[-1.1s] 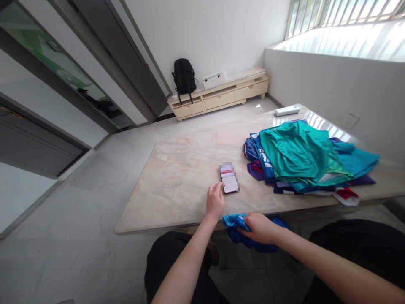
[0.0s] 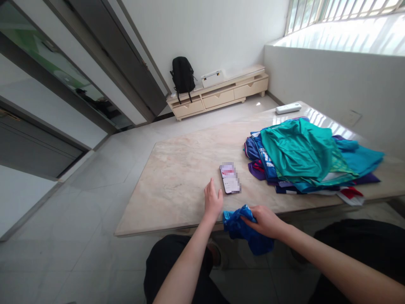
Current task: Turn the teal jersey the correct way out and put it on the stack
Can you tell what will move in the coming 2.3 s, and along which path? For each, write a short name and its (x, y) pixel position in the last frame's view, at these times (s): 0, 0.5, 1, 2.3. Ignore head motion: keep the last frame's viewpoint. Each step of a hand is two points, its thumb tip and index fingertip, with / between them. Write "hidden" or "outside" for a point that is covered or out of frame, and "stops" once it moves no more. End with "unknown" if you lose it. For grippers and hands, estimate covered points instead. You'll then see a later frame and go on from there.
left hand: (220, 190)/(214, 177) (226, 196)/(226, 181) (232, 194)/(228, 176) (242, 214)/(243, 210)
right hand: (243, 217)/(247, 223) (242, 218)/(247, 223) (243, 219)/(248, 223) (247, 200)/(253, 211)

